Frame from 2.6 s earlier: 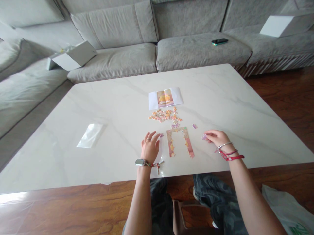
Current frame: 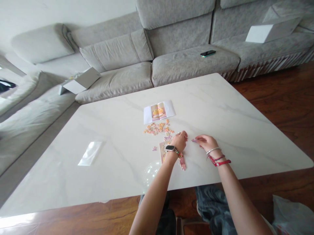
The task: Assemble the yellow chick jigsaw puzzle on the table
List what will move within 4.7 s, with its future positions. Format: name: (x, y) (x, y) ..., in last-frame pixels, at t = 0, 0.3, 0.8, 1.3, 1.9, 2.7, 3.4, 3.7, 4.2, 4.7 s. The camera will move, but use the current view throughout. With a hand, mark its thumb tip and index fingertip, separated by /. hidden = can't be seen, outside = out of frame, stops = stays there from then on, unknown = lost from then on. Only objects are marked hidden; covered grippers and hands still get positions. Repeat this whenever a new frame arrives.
purple jigsaw edge segment: (194, 140) (187, 147) (179, 155) (179, 154) (180, 154) (187, 149) hidden hidden hidden (178, 138)
small pink-purple jigsaw piece: (186, 138) (171, 153) (164, 175) (162, 173) (163, 174) (164, 171) hidden hidden hidden (149, 149)
left hand: (185, 140)/(187, 138) (171, 154)/(170, 152) (166, 174)/(161, 172) (163, 172)/(161, 171) (165, 172)/(161, 171) (165, 175)/(163, 173) (150, 150)/(151, 150) (160, 152)/(163, 145) (158, 148)/(159, 139) (147, 144)/(148, 140)
right hand: (195, 140)/(196, 140) (190, 147)/(190, 146) (183, 154)/(183, 154) (184, 154)/(184, 153) (184, 154)/(184, 153) (192, 147)/(191, 147) (180, 149)/(173, 144) (180, 149)/(173, 143) (184, 143)/(179, 138) (189, 144)/(188, 144)

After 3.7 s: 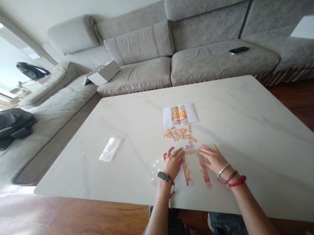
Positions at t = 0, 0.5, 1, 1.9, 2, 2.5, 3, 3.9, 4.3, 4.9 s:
small pink jigsaw edge piece: hidden hidden hidden hidden (175, 136) (189, 179) (192, 188) (187, 189) stops
left hand: (181, 160)/(186, 153) (180, 156)/(182, 146) (168, 149)/(169, 145) (167, 155)/(168, 151) (167, 154)/(167, 151) (178, 168)/(179, 164) (182, 178)/(181, 175) (183, 180)/(189, 178) stops
right hand: (204, 161)/(196, 153) (210, 156)/(204, 148) (215, 157)/(214, 157) (177, 137)/(179, 138) (177, 137)/(178, 137) (194, 181)/(191, 178) (195, 189)/(192, 186) (190, 192)/(187, 189) stops

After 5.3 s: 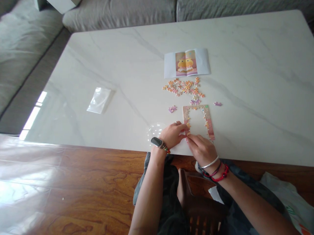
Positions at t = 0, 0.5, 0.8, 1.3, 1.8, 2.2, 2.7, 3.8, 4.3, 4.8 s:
purple jigsaw edge segment: (218, 104) (218, 104) (218, 104) (218, 104) hidden hidden hidden (230, 107) (217, 109) (217, 108)
small pink-purple jigsaw piece: (172, 110) (172, 110) (172, 110) (172, 110) (172, 110) (172, 110) (172, 110) (172, 110) (172, 110) (178, 99)
small purple jigsaw piece: (175, 108) (175, 108) (175, 108) (175, 108) (175, 108) (175, 108) (175, 108) (175, 108) (175, 108) (180, 98)
left hand: (185, 136)/(189, 132) (183, 133)/(188, 119) (187, 132)/(187, 117) (186, 130)/(187, 115) (185, 130)/(186, 115) (184, 129)/(186, 115) (184, 122)/(186, 109) (171, 116)/(173, 105) (174, 113)/(177, 105) (175, 112)/(183, 102)
right hand: (189, 143)/(185, 141) (229, 112)/(227, 105) (217, 108)/(215, 105) (218, 119)/(215, 117) (208, 120)/(201, 117) (206, 121)/(202, 121) (205, 117)/(202, 118) (232, 113)/(230, 108) (222, 114)/(217, 110) (221, 113)/(216, 109)

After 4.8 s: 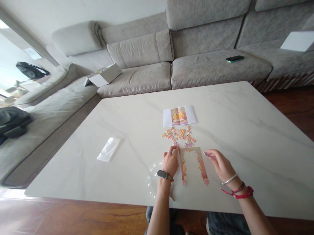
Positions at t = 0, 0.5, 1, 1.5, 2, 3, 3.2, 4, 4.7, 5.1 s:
purple jigsaw edge segment: (207, 154) (204, 154) (199, 174) (209, 169) (208, 169) (186, 189) (186, 191) (207, 186) (198, 189) (199, 190)
left hand: (174, 157)/(180, 147) (172, 158)/(180, 145) (184, 173)/(186, 168) (173, 167)/(175, 162) (175, 168)/(177, 163) (179, 175)/(184, 168) (178, 174)/(182, 168) (202, 185)/(202, 181) (180, 168)/(183, 166) (166, 161)/(168, 158)
right hand: (211, 158)/(207, 154) (209, 159)/(205, 155) (203, 174)/(199, 173) (213, 166)/(211, 163) (212, 169)/(211, 166) (186, 189)/(188, 189) (185, 189)/(188, 188) (209, 186)/(211, 184) (202, 187)/(201, 193) (182, 143)/(182, 141)

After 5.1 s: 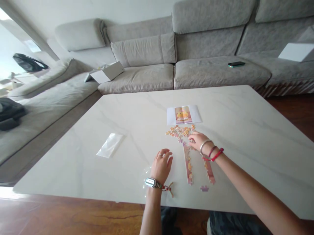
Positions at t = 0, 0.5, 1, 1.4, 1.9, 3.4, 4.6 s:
purple jigsaw corner piece: hidden (183, 141) (201, 180) (199, 177) (210, 179) (215, 184) (215, 182)
left hand: (171, 158)/(173, 156) (171, 161)/(173, 158) (177, 165)/(179, 162) (179, 165)/(181, 162) (180, 166)/(182, 163) (209, 182)/(215, 179) (213, 182)/(215, 179)
right hand: (188, 141)/(187, 140) (183, 144)/(183, 143) (202, 178)/(203, 178) (200, 178)/(200, 177) (212, 179)/(214, 179) (217, 186)/(213, 185) (219, 186)/(215, 186)

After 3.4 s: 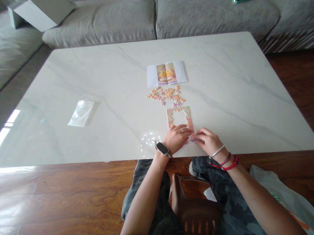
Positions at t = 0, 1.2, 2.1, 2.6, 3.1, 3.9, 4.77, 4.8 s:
small mauve jigsaw piece: hidden hidden hidden hidden (178, 104) (177, 132) (173, 142) (173, 142)
left hand: (187, 137)/(193, 135) (191, 137)/(193, 135) (185, 142)/(184, 140) (185, 145)/(183, 141) (172, 134)/(171, 129) (165, 134)/(167, 130) (171, 139)/(174, 136) (171, 139)/(174, 135)
right hand: (194, 140)/(191, 140) (196, 140)/(193, 140) (194, 140)/(189, 136) (197, 131)/(192, 128) (179, 105)/(178, 106) (178, 140)/(178, 137) (175, 140)/(174, 143) (175, 140)/(174, 143)

